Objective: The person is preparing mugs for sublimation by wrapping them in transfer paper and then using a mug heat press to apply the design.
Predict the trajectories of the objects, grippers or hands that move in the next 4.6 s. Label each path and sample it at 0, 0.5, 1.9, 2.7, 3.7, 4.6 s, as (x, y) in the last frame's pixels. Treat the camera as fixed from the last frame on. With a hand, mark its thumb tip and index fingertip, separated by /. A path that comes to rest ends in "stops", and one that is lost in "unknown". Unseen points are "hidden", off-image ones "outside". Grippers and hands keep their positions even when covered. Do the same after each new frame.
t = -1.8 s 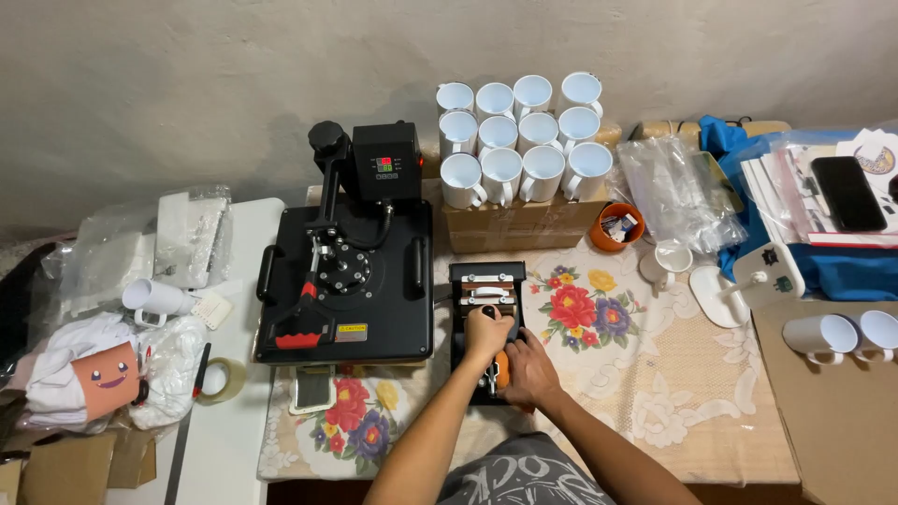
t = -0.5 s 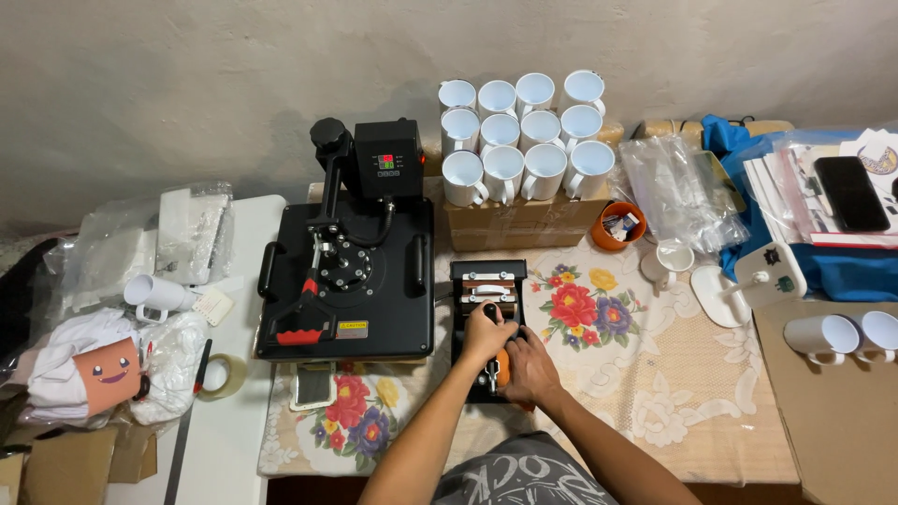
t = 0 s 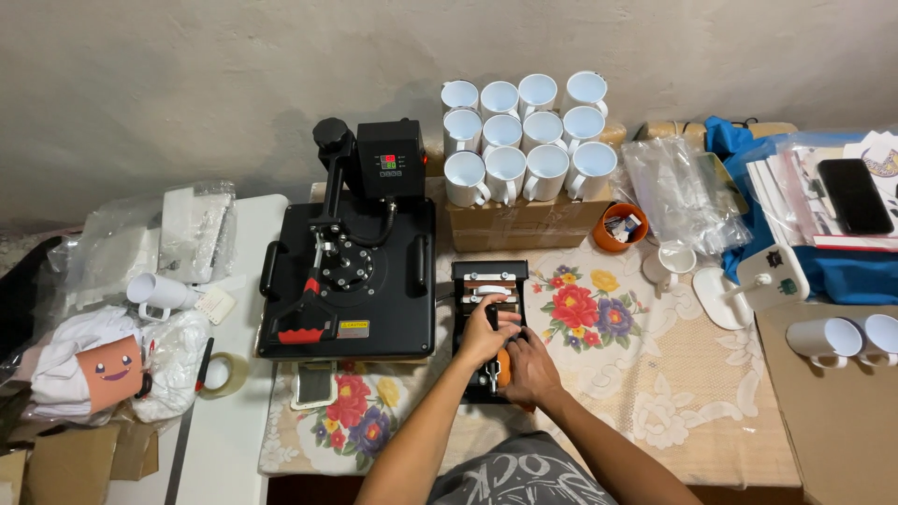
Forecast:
left hand: (514, 331)/(506, 299) (513, 298)/(507, 314) (510, 298)/(507, 313) (508, 297)/(505, 313) (509, 297)/(505, 314) (514, 305)/(509, 318)

